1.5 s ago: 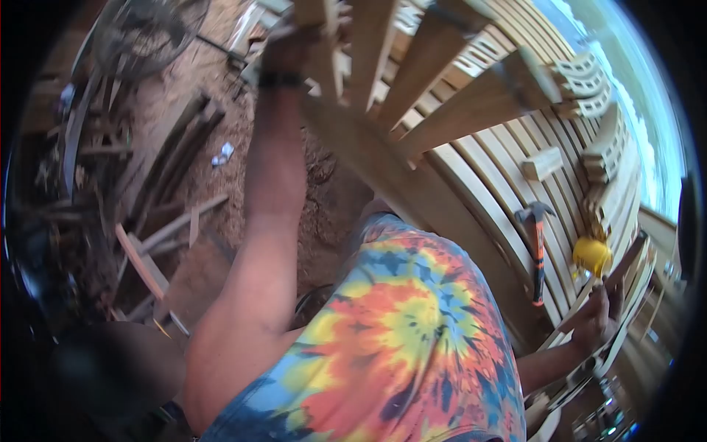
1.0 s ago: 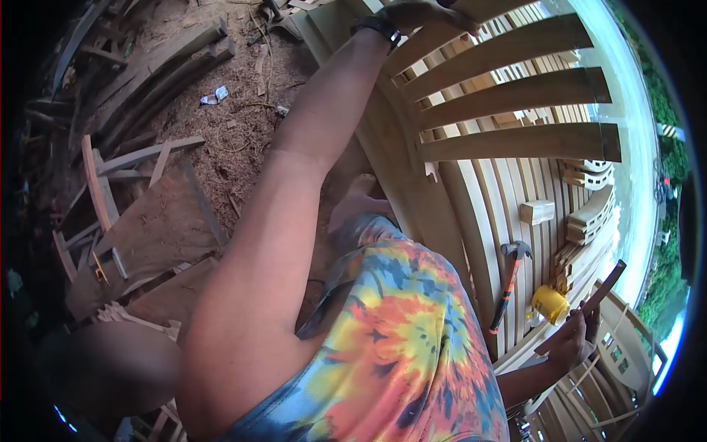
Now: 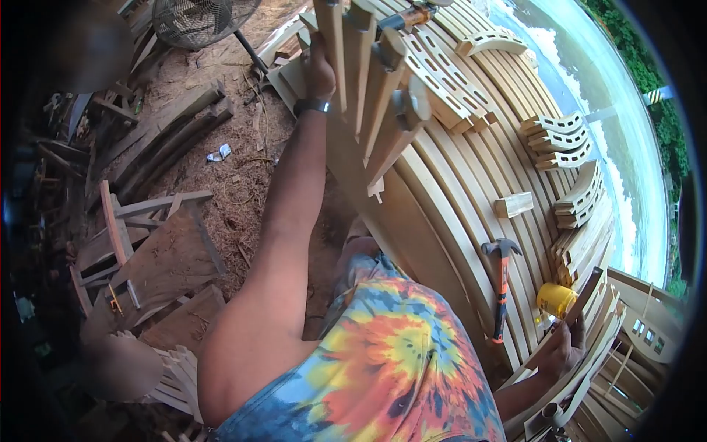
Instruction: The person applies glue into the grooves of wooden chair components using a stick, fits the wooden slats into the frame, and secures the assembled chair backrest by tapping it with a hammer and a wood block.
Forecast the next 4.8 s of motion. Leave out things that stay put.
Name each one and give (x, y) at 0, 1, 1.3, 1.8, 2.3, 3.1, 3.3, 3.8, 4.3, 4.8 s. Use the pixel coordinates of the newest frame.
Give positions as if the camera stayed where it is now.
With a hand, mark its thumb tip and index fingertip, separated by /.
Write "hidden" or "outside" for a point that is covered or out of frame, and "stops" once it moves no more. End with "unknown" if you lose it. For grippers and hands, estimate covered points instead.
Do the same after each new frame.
slatted wooden backrest assembly: (367, 94) (403, 134) (395, 131) (345, 116) stops
flat wooden glue stick: (572, 314) (571, 332) (570, 333) (577, 321) (574, 271) (580, 200) (589, 216) (570, 294) (582, 360) (568, 338)
curved slotted wooden rail: (574, 188) (574, 188) (574, 188) (574, 188) (574, 188) (577, 189) (574, 195) (539, 240) (527, 249) (496, 231)
left hand: (311, 37)/(328, 31) (269, 47)/(286, 37) (295, 75)/(272, 48) (289, 101)/(273, 88) (271, 130)/(263, 131) (285, 150)/(282, 161) (337, 224)/(324, 235) (555, 232)/(553, 245) (552, 265)/(547, 270) (529, 245)/(520, 240)
right hand: (566, 324)/(577, 309) (560, 348)/(569, 335) (560, 349)/(569, 336) (566, 330)/(573, 323) (572, 255)/(570, 249) (574, 206)/(570, 216) (580, 219)/(574, 228) (561, 297)/(551, 305) (581, 357)/(582, 349) (570, 326)/(570, 322)

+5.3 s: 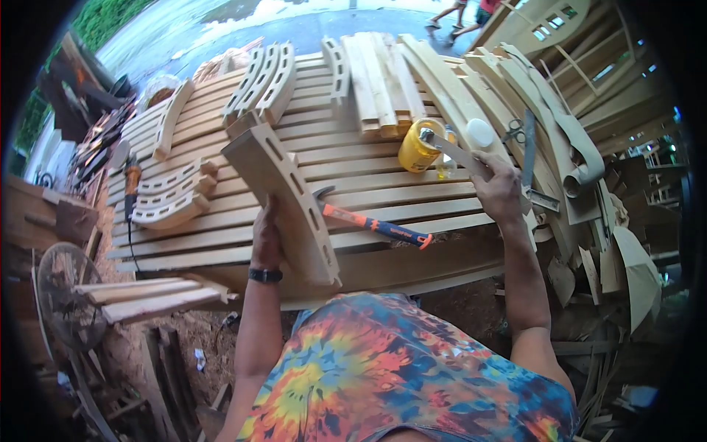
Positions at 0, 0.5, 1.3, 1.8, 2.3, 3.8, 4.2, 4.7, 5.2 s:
flat wooden glue stick: (470, 161) (370, 239) (370, 240) (385, 258) (384, 247) (376, 182) (432, 134) (484, 128) (484, 146)
curved slotted wooden rail: (287, 201) (261, 217) (257, 217) (254, 211) (252, 212) (275, 208) (256, 221) (259, 227) (259, 230)
left hand: (269, 197)/(291, 193) (239, 222)/(268, 207) (235, 223)/(263, 205) (234, 217)/(259, 198) (235, 220)/(259, 203) (273, 212)/(282, 203) (228, 206)/(263, 201) (244, 218)/(271, 214) (246, 217)/(274, 217)
right hand: (479, 171)/(475, 151) (378, 243)/(357, 227) (379, 244)/(357, 230) (385, 266)/(364, 251) (393, 251)/(375, 237) (362, 189)/(338, 164) (450, 143)/(436, 123) (459, 130)/(458, 132) (487, 148)/(482, 135)

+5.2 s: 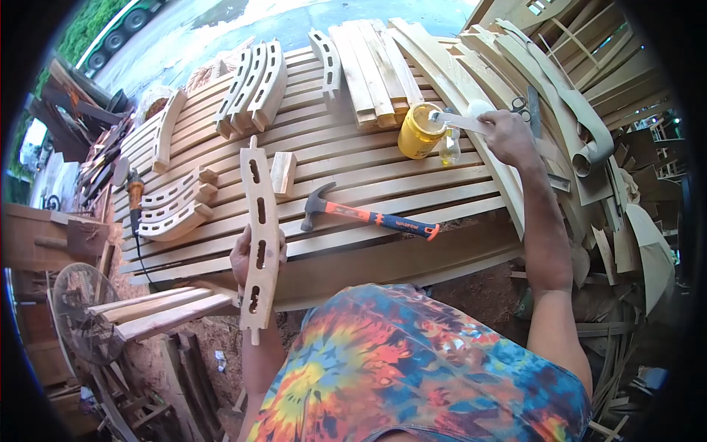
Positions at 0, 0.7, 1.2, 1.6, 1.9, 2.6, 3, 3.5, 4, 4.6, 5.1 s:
flat wooden glue stick: (486, 129) (375, 173) (347, 169) (346, 180) (351, 168) (320, 201) (325, 203) (316, 198) (300, 213) (290, 223) (304, 236)
curved slotted wooden rail: (261, 234) (303, 289) (304, 294) (314, 300) (313, 299) (312, 302) (313, 301) (313, 305) (314, 302) (311, 306) (317, 302)
left hand: (244, 225)/(272, 223) (299, 271)/(321, 268) (300, 276)/(321, 276) (305, 278)/(329, 286) (302, 280)/(326, 281) (307, 279)/(328, 281) (305, 279)/(328, 279) (306, 277)/(328, 280) (304, 277)/(327, 279) (307, 280)/(325, 283) (309, 279)/(331, 279)
right hand: (489, 131)/(482, 118) (387, 182)/(369, 181) (356, 199)/(349, 199) (362, 218)/(348, 218) (363, 201)/(348, 201) (330, 249)/(320, 248) (340, 226)/(318, 226) (330, 239)/(319, 235) (315, 236)/(294, 236) (311, 266)/(290, 267) (320, 264)/(287, 263)

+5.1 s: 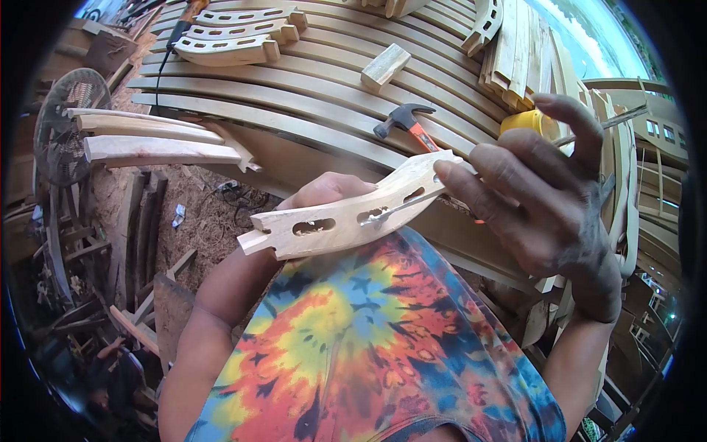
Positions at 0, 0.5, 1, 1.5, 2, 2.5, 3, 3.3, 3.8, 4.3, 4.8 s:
flat wooden glue stick: (508, 160) (508, 182) (485, 177) (468, 180) (471, 176) (525, 138) (580, 175) (560, 151) (568, 176) stops
curved slotted wooden rail: (359, 217) (359, 217) (359, 214) (357, 216) (358, 216) (353, 210) (346, 184) (346, 170) (341, 190) (289, 196) (356, 142)
left hand: (366, 188)/(388, 202) (368, 186)/(392, 198) (376, 199)/(389, 198) (373, 192)/(394, 198) (375, 185)/(395, 198) (357, 179)/(376, 192) (333, 159)/(356, 164) (334, 163)/(350, 151) (345, 184)/(327, 111) (224, 188)/(273, 138) (159, 168)/(166, 167)
right hand: (475, 196)/(452, 170) (482, 196)/(459, 177) (450, 208)/(420, 170) (424, 215)/(388, 186) (441, 211)/(407, 178) (572, 155)/(562, 116) (569, 168)/(568, 167) (557, 163)/(557, 158) (471, 155)/(472, 110) (376, 193)/(319, 173) (441, 231)/(384, 159)

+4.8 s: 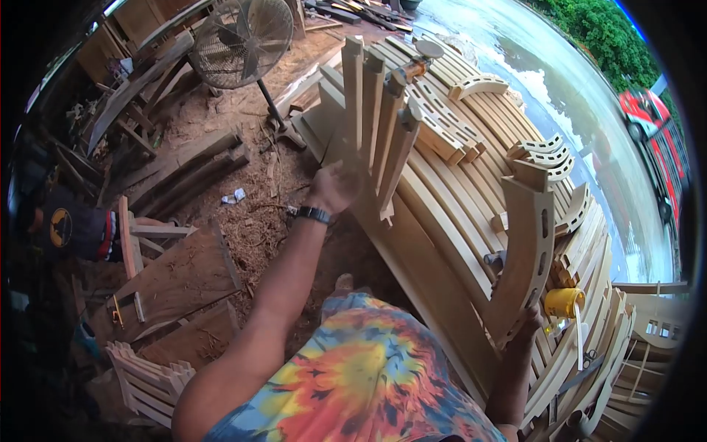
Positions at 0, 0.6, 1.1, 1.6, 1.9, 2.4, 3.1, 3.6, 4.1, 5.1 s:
slatted wooden backrest assembly: (378, 133) (393, 130) (392, 127) (352, 92) (286, 55) (220, 112) (203, 103) (381, 116) (410, 109) (406, 122)
curved slotted wooden rail: (526, 254) (508, 250) (508, 249) (525, 224) (444, 250) (379, 201) (370, 180) stops
left hand: (342, 158)/(355, 164) (370, 156)/(374, 173) (376, 148)/(365, 134) (346, 112)/(340, 106) (294, 91)/(290, 82) (237, 127)/(228, 119) (209, 137)/(203, 127) (319, 50)/(335, 29) (403, 50)/(410, 18) (362, 72)/(364, 73)
right hand: (539, 315)/(512, 272) (505, 302)/(488, 264) (502, 297)/(488, 264) (510, 267)/(502, 241) (416, 261)/(421, 238) (382, 211)/(378, 206) (382, 162)/(380, 167) outside/(422, 6) (439, 98)/(445, 86) (400, 126)/(410, 114)

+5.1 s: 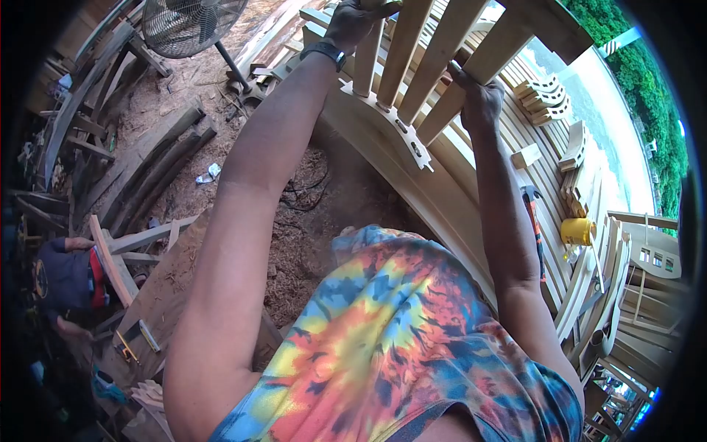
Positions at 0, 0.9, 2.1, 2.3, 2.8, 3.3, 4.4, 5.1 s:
slatted wooden backrest assembly: (447, 61) (459, 63) (465, 58) (463, 52) (465, 65) (463, 63) (464, 69) (463, 60)
orange and black claw hammer: (536, 230) (536, 230) (535, 225) (517, 236) (400, 177) (372, 150) (541, 210) (634, 72)
right hand: (452, 65)/(456, 53) (454, 74)/(457, 62) (534, 237)/(538, 230) (514, 247)/(514, 245) (383, 154)/(377, 159) (361, 117)/(356, 125) (528, 214)/(532, 202) (616, 53)/(616, 59)

